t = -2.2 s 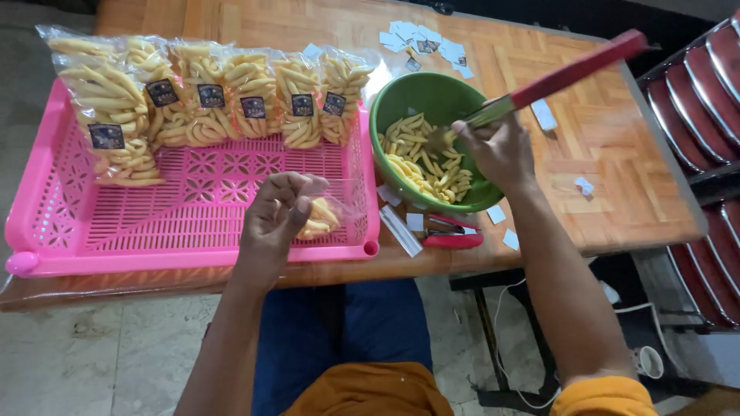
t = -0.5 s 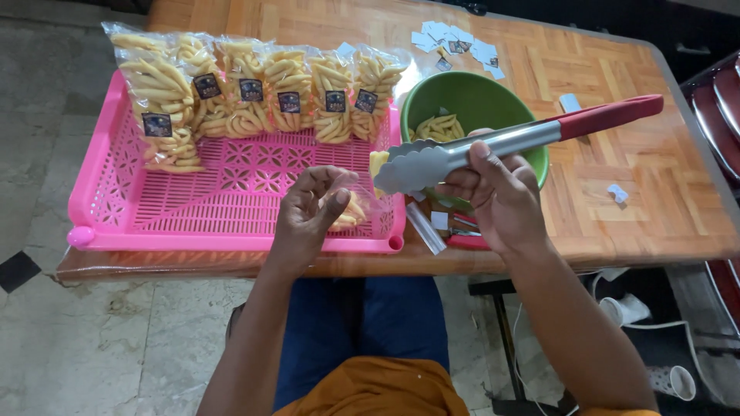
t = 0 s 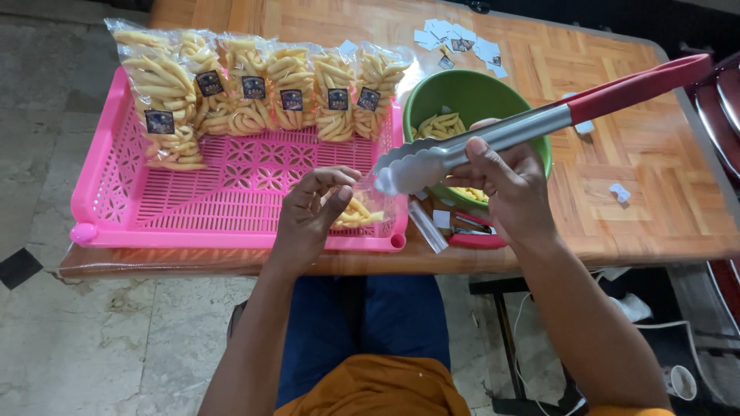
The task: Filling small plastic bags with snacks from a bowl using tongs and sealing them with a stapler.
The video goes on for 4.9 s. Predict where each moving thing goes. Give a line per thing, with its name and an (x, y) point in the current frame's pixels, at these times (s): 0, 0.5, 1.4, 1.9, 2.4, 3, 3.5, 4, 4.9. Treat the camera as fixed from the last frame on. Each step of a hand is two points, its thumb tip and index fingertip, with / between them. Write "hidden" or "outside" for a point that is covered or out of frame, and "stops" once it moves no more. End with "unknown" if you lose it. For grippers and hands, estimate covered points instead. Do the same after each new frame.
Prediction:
metal tongs with red handles: (543, 121) (512, 121) (449, 83) (460, 92) (442, 91) (401, 88) (429, 104) (609, 79) (600, 80)
small open clear plastic snack bag: (362, 206) (353, 208) (373, 190) (366, 179) (347, 172) (350, 187) (356, 190) (373, 180) (397, 171)
left hand: (351, 189)/(352, 180) (365, 199)/(364, 191) (356, 158)/(350, 153) (355, 149)/(347, 145) (339, 148)/(333, 138) (325, 146)/(323, 144) (328, 151)/(324, 148) (342, 146)/(340, 147) (383, 166)/(399, 145)
right hand: (478, 143)/(471, 129) (420, 182)/(430, 149) (385, 149)/(393, 126) (392, 141)/(399, 122) (372, 140)/(377, 128) (347, 144)/(362, 133) (365, 156)/(381, 142) (520, 92)/(542, 80) (523, 99)/(533, 94)

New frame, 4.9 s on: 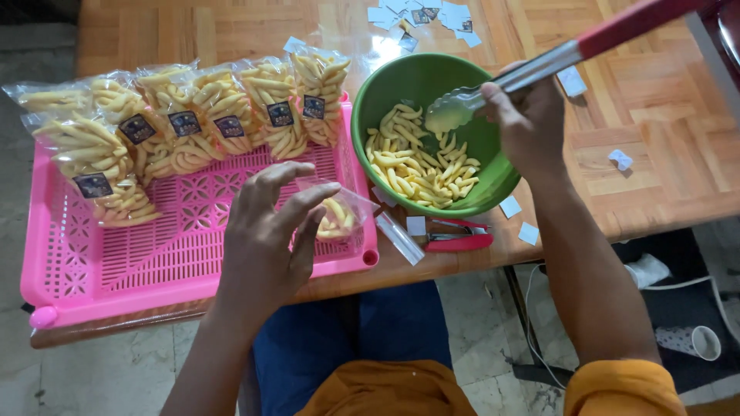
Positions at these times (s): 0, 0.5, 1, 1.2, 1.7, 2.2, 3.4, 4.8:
metal tongs with red handles: (572, 53) (608, 84) (586, 102) (585, 102) (598, 101) (600, 101) (578, 122) (543, 102)
small open clear plastic snack bag: (336, 213) (344, 209) (339, 219) (340, 219) (344, 215) (354, 213) (338, 218) (345, 212)
left hand: (321, 209)/(332, 184) (345, 185)/(341, 168) (344, 190)/(343, 191) (348, 192)/(340, 182) (327, 220)/(358, 195) (343, 197)/(349, 186) (331, 171)/(334, 162) (362, 223)/(353, 202)
right hand: (486, 86)/(497, 79) (529, 93)/(521, 103) (519, 108)/(511, 114) (516, 110)/(508, 119) (520, 110)/(511, 117) (520, 109)/(513, 115) (501, 132)/(505, 117) (456, 144)/(467, 126)

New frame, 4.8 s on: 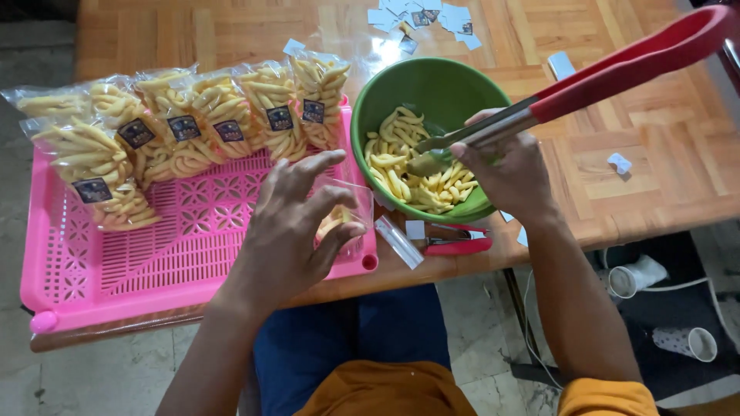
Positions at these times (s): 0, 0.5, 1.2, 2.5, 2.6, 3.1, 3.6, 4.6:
metal tongs with red handles: (543, 106) (610, 116) (557, 166) (597, 134) (596, 130) (534, 119) (573, 132) (607, 120)
left hand: (361, 228)/(352, 206) (328, 224)/(330, 221) (332, 230)/(325, 222) (369, 256)/(310, 183) (370, 258)/(310, 184) (369, 258)/(308, 187) (366, 254)/(306, 186) (363, 257)/(310, 189)
right hand: (456, 147)/(467, 129) (534, 121)/(525, 121) (440, 189)/(453, 157) (522, 142)/(522, 139) (518, 148)/(527, 134) (406, 164)/(424, 142) (468, 147)/(491, 125) (521, 120)/(523, 122)

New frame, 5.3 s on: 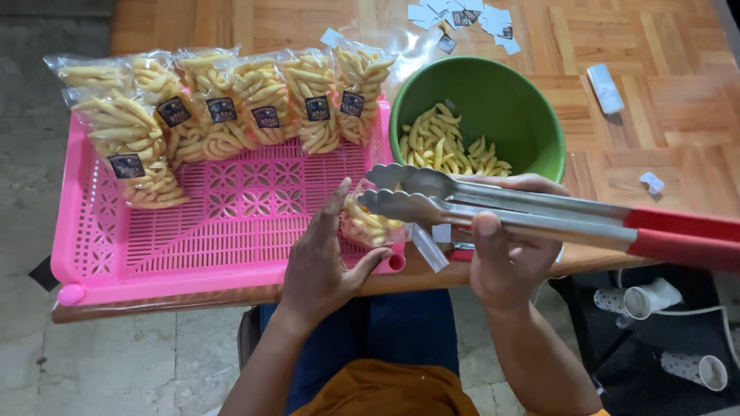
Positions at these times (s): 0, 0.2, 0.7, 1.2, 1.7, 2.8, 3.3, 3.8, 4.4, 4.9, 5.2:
metal tongs with red handles: (595, 225) (603, 231) (561, 154) (636, 170) (652, 170) (619, 164) (628, 169) (618, 218) (648, 219) (583, 136) (614, 130)
left hand: (391, 255)/(347, 183) (390, 254)/(347, 184) (389, 251)/(359, 194) (388, 252)/(355, 195) (390, 251)/(360, 192) (393, 252)/(360, 187) (391, 252)/(357, 189) (391, 251)/(355, 187) (391, 251)/(358, 192) (367, 219)/(364, 178) (369, 208)/(377, 198)
right hand: (483, 220)/(513, 186) (492, 226)/(528, 190) (461, 178)/(490, 153) (535, 154)/(553, 145) (589, 170)/(570, 157) (498, 167)/(528, 142) (521, 154)/(537, 150) (531, 216)/(532, 201) (569, 202)/(579, 176) (494, 158)/(526, 134) (516, 143)/(537, 136)

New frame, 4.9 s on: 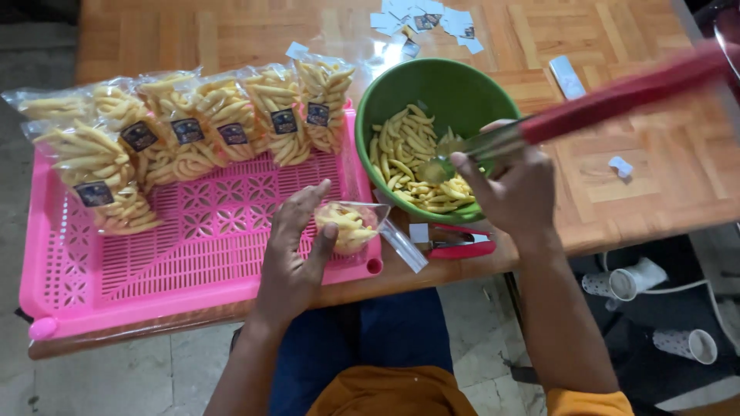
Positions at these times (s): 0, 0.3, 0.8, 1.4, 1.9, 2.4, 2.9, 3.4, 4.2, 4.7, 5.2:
metal tongs with red handles: (538, 127) (567, 118) (602, 124) (553, 107) (515, 100) (586, 92) (603, 90) (582, 142) (548, 232) (493, 199) (467, 200)
small open clear plastic snack bag: (349, 226) (351, 230) (345, 216) (330, 225) (333, 222) (335, 217) (338, 216) (335, 216) (333, 217) (339, 216) (327, 221)
left hand: (335, 226)/(329, 186) (337, 215)/(344, 204) (304, 201)/(326, 182) (373, 266)/(296, 188) (365, 251)/(301, 189) (357, 240)/(302, 177) (357, 235)/(309, 178) (358, 238)/(310, 180) (360, 238)/(308, 175) (361, 238)/(318, 180) (355, 235)/(314, 178)
right hand: (457, 155)/(485, 129) (477, 139)/(496, 130) (515, 122)/(528, 119) (481, 138)/(498, 123) (409, 168)/(430, 139) (476, 127)/(500, 153) (503, 114)/(523, 106) (478, 154)/(490, 137) (462, 236)/(486, 193) (375, 221)/(382, 206) (353, 219)/(364, 205)

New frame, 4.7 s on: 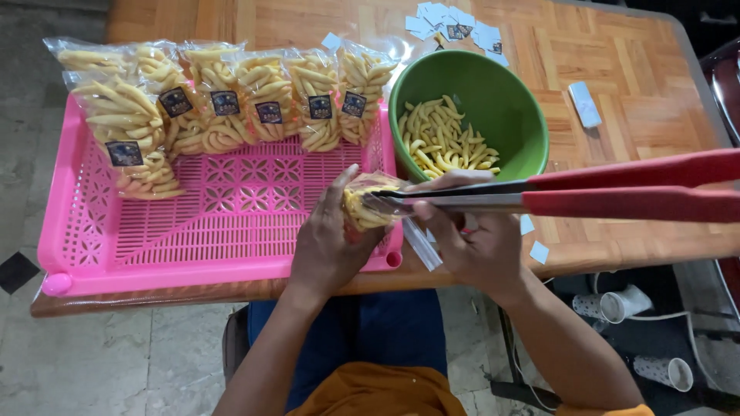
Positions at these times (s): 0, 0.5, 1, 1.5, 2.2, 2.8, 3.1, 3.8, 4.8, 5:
metal tongs with red handles: (543, 196) (519, 195) (541, 188) (531, 199) (564, 194) (669, 109) (512, 73) (562, 56) (471, 32) (427, 43)
small open clear plastic snack bag: (373, 202) (362, 206) (366, 205) (367, 205) (374, 202) (378, 206) (389, 203) (410, 203) (390, 168) (385, 175)
left hand: (392, 227)/(358, 165) (387, 223)/(356, 162) (389, 229)/(339, 158) (393, 230)/(353, 165) (387, 228)/(353, 166) (397, 230)/(358, 170) (374, 220)/(371, 189) (410, 199)/(410, 175) (382, 179)/(377, 178) (386, 196)/(371, 194)
right hand: (422, 207)/(429, 194) (400, 203)/(411, 191) (424, 190)/(427, 181) (416, 197)/(419, 194) (440, 191)/(460, 171) (534, 116)/(568, 94) (474, 134)/(494, 127) (509, 102)/(519, 99) (447, 119)/(452, 81) (438, 123)/(437, 93)

